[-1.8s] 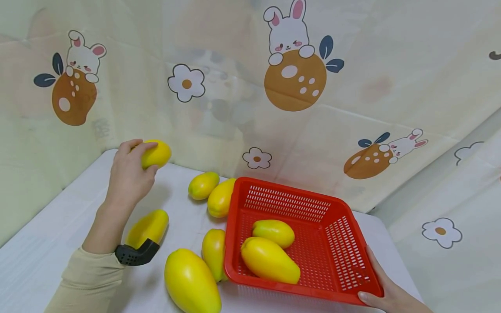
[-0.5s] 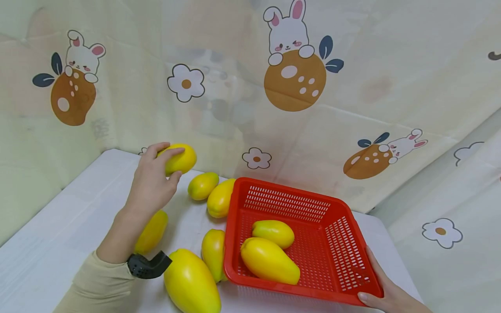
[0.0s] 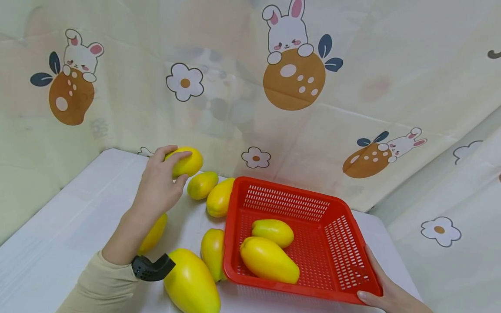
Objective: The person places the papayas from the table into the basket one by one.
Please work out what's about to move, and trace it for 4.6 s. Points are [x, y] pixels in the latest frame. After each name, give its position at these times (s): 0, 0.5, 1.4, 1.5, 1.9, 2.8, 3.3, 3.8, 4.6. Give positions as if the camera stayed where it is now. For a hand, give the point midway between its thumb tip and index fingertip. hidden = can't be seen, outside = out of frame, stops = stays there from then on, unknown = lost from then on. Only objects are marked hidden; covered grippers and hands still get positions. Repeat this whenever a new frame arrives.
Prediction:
plump yellow papaya: [183, 163] [190, 167] [219, 180] [222, 182] [236, 200] [260, 235] [273, 243] [286, 257] [280, 264]
large yellow papaya: [268, 260] [268, 260] [268, 260] [268, 260] [268, 260] [268, 260] [268, 260] [268, 260] [265, 243]
left hand: [198, 165] [205, 169] [233, 185] [236, 187] [248, 203] [272, 240] [282, 248] [291, 263] [289, 264]

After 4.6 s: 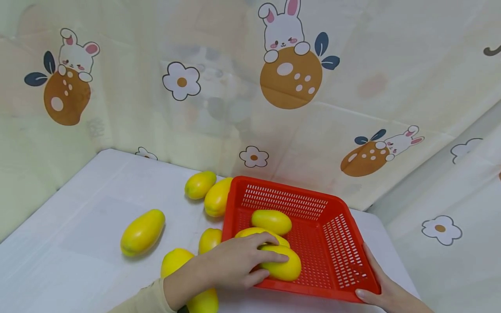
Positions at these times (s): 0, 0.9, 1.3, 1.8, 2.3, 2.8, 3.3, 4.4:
plump yellow papaya: [278, 263] [262, 261] stops
large yellow papaya: [262, 242] [260, 231] stops
left hand: [286, 263] [279, 257] [279, 256] [277, 258] [276, 261] [273, 265] [280, 236] [198, 175]

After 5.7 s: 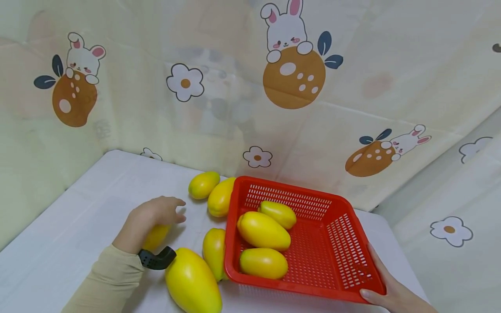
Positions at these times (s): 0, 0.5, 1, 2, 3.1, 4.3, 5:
yellow papaya with green tip: [153, 234] [157, 234] [158, 230] [162, 214] [166, 208] [171, 199] [175, 190]
left hand: [194, 211] [187, 220] [186, 216] [186, 199] [189, 206] [193, 196] [197, 186]

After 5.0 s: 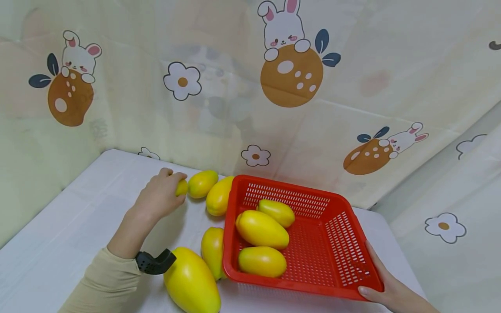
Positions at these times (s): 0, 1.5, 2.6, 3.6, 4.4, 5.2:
yellow papaya with green tip: [172, 190] [193, 185] [212, 194] [226, 197] [248, 212] [262, 233]
left hand: [195, 186] [214, 184] [232, 195] [247, 202] [262, 224] [274, 241]

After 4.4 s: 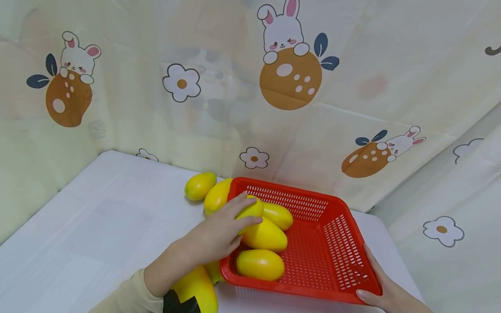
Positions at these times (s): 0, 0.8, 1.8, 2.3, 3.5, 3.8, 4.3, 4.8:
yellow papaya with green tip: [246, 214] [260, 235] [269, 241] [276, 240] [322, 260] stops
left hand: [260, 226] [272, 243] [277, 249] [279, 248] [282, 248] [275, 230] [235, 187] [215, 190]

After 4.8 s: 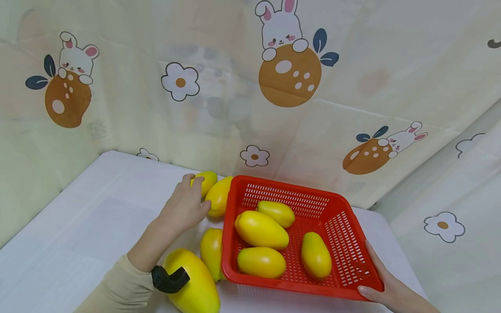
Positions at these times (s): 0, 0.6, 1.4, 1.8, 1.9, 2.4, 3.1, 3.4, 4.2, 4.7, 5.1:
yellow papaya with green tip: [213, 253] [213, 253] [213, 253] [213, 254] [214, 254] [214, 255] [213, 248] [212, 247] [207, 238] [206, 230] [203, 223]
left hand: [215, 189] [226, 219] [235, 231] [238, 234] [239, 235] [240, 237] [232, 233] [231, 234] [223, 227] [220, 219] [218, 211]

